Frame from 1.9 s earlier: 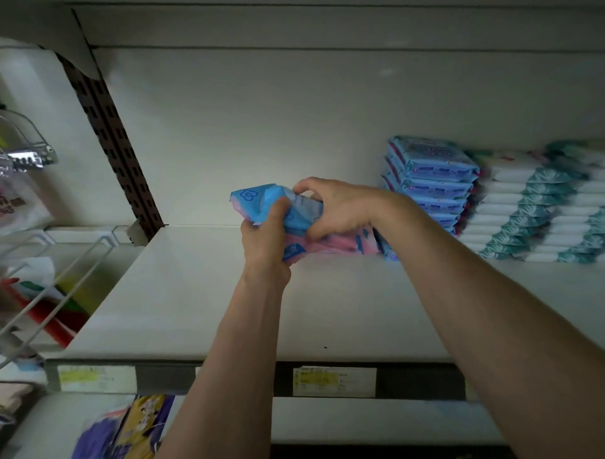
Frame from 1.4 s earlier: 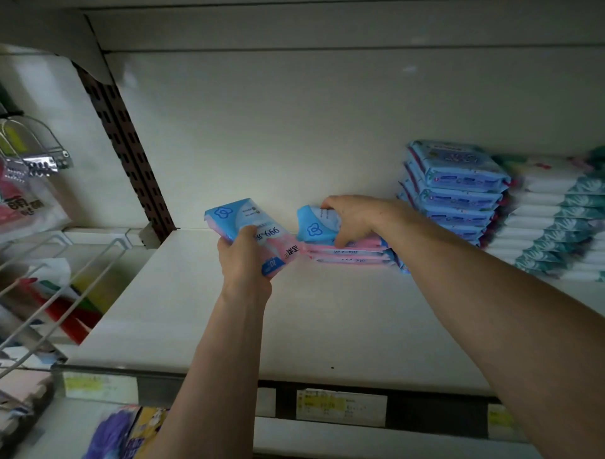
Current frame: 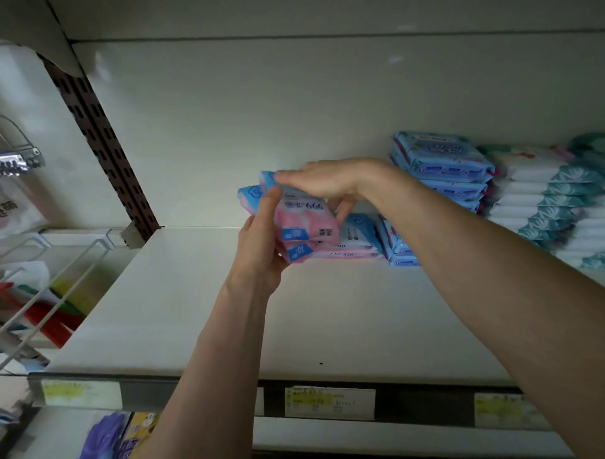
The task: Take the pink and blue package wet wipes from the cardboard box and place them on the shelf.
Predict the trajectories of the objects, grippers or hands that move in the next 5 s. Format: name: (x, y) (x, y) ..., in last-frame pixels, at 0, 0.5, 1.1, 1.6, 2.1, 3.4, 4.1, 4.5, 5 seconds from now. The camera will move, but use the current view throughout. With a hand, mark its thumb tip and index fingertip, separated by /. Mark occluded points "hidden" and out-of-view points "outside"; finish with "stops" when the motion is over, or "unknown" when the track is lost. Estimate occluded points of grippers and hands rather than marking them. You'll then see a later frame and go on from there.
pink and blue wet wipes pack: (301, 213) (294, 234) (327, 217) (334, 233) stops
pink and blue wet wipes pack: (269, 227) (279, 262) (263, 235) (295, 230) (306, 211) (322, 214) stops
left hand: (286, 189)/(297, 196) (276, 205)/(304, 215) (260, 227)/(263, 221) (288, 222)/(297, 214) (317, 191)/(319, 198) (278, 247)/(286, 245) (294, 260)/(305, 245) (309, 248)/(308, 231) (294, 248)/(300, 238)
right hand: (273, 182)/(292, 201) (315, 229)/(272, 202) (328, 241)/(339, 203) (339, 179)/(306, 155) (331, 220)/(303, 181) (331, 236)/(326, 201) (341, 234)/(335, 198) (340, 232)/(336, 201) (337, 238)/(332, 201)

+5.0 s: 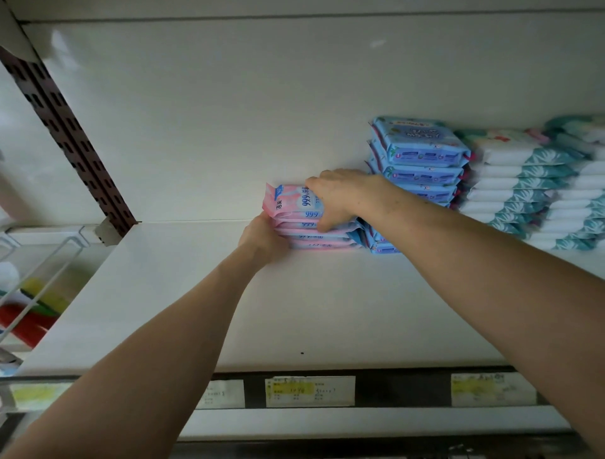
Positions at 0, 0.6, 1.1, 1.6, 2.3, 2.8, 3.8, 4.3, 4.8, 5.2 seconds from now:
left hand: (276, 239)/(282, 229) (300, 244)/(292, 233) (281, 235)/(265, 188) (294, 246)/(280, 211) outside unknown
right hand: (318, 228)/(313, 191) (326, 219)/(314, 189) (327, 199)/(315, 191) (345, 233)/(334, 222) outside unknown

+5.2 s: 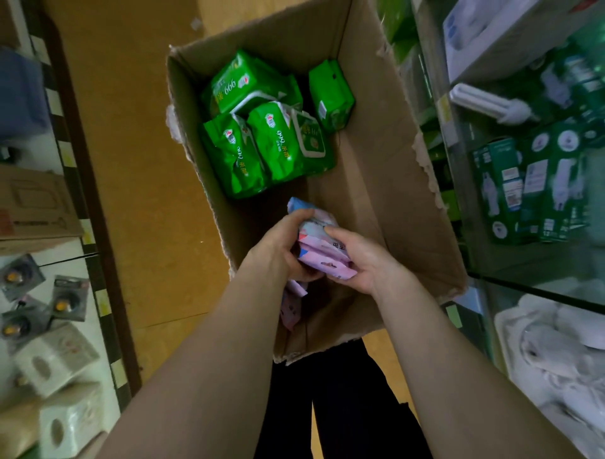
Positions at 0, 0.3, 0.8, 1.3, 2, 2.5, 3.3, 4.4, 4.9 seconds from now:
pink and blue wet wipes pack: (320, 235) (313, 215) outside hidden hidden hidden hidden hidden hidden
pink and blue wet wipes pack: (320, 257) (316, 254) (12, 424) hidden hidden hidden hidden hidden hidden
left hand: (321, 216)/(331, 235) (318, 207)/(333, 213) outside unknown
right hand: (321, 230)/(313, 239) (324, 219)/(320, 224) outside unknown

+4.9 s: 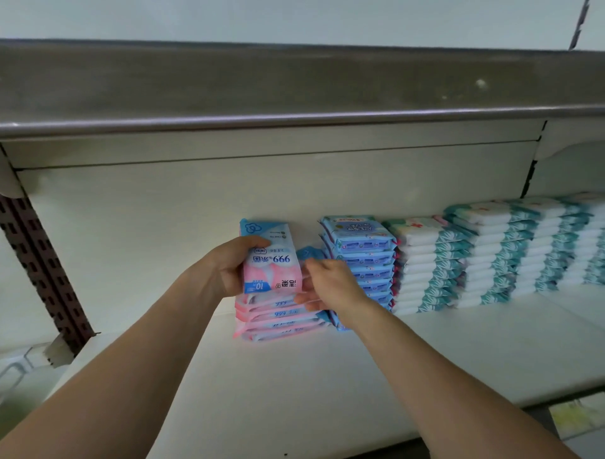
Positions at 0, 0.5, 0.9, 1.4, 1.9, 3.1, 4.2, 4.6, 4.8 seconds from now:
pink and blue wet wipes pack: (304, 265) (282, 289) stops
pink and blue wet wipes pack: (270, 256) (301, 261) (299, 260) (281, 269) (284, 268) (288, 266) (298, 267) (284, 266) (284, 266)
left hand: (271, 250)/(279, 250) (278, 244)/(280, 251) (274, 248)/(273, 252) (282, 268)/(283, 276) (257, 268)/(254, 250) (266, 281)/(271, 266) (304, 288)/(298, 261) (349, 321)/(337, 299) (383, 355)/(369, 322)
right hand: (308, 261)/(295, 276) (331, 261)/(327, 270) (333, 260)/(331, 265) (299, 255)/(300, 268) (309, 268)/(305, 272) (336, 264)/(317, 252) (341, 285)/(332, 282) (390, 314)/(376, 307) (426, 348)/(415, 344)

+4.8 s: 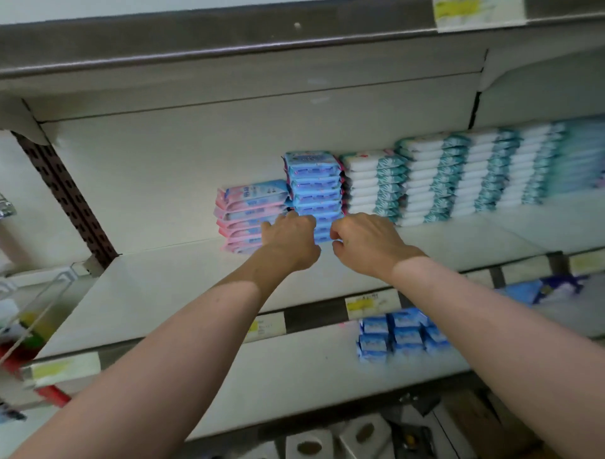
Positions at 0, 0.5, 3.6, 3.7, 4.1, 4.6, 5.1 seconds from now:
left hand: (314, 242)/(309, 224) (389, 339)/(394, 311) unknown
right hand: (340, 233)/(337, 234) (435, 341)/(428, 330) unknown

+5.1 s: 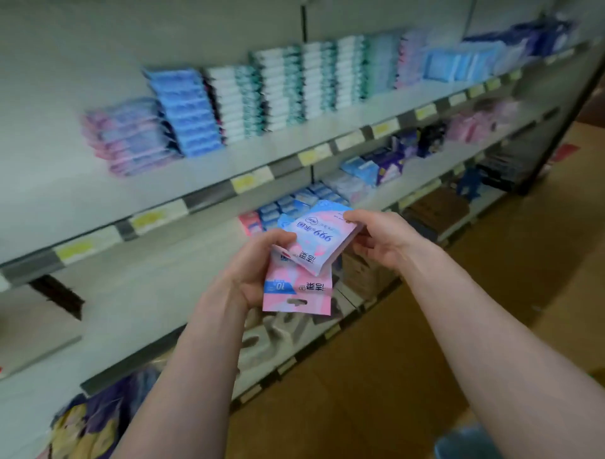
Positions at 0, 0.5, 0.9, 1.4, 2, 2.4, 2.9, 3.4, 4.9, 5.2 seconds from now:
pink and blue wet wipes pack: (320, 237) (190, 163) (152, 126) (101, 90) (108, 95) (106, 99) (117, 104) stops
pink and blue wet wipes pack: (299, 275) (152, 190) (101, 150) (42, 103) (60, 104) (26, 97) (63, 85) (91, 76) (106, 87) (106, 87)
left hand: (299, 243)/(316, 246) (165, 173)/(165, 170) (113, 134)/(103, 138) (54, 98)/(41, 99) (47, 87)/(50, 97) (8, 80)/(17, 90) (61, 66)/(75, 76) (59, 94)/(56, 82) (140, 143)/(138, 137) (209, 172)/(210, 165)
right hand: (342, 217)/(347, 219) (218, 152)/(225, 155) (185, 121)/(186, 125) (129, 100)/(137, 85) (129, 99)/(147, 96) (121, 97)/(122, 91) (77, 55)/(87, 48) (116, 68)/(126, 74) (171, 152)/(164, 149) (231, 176)/(228, 179)

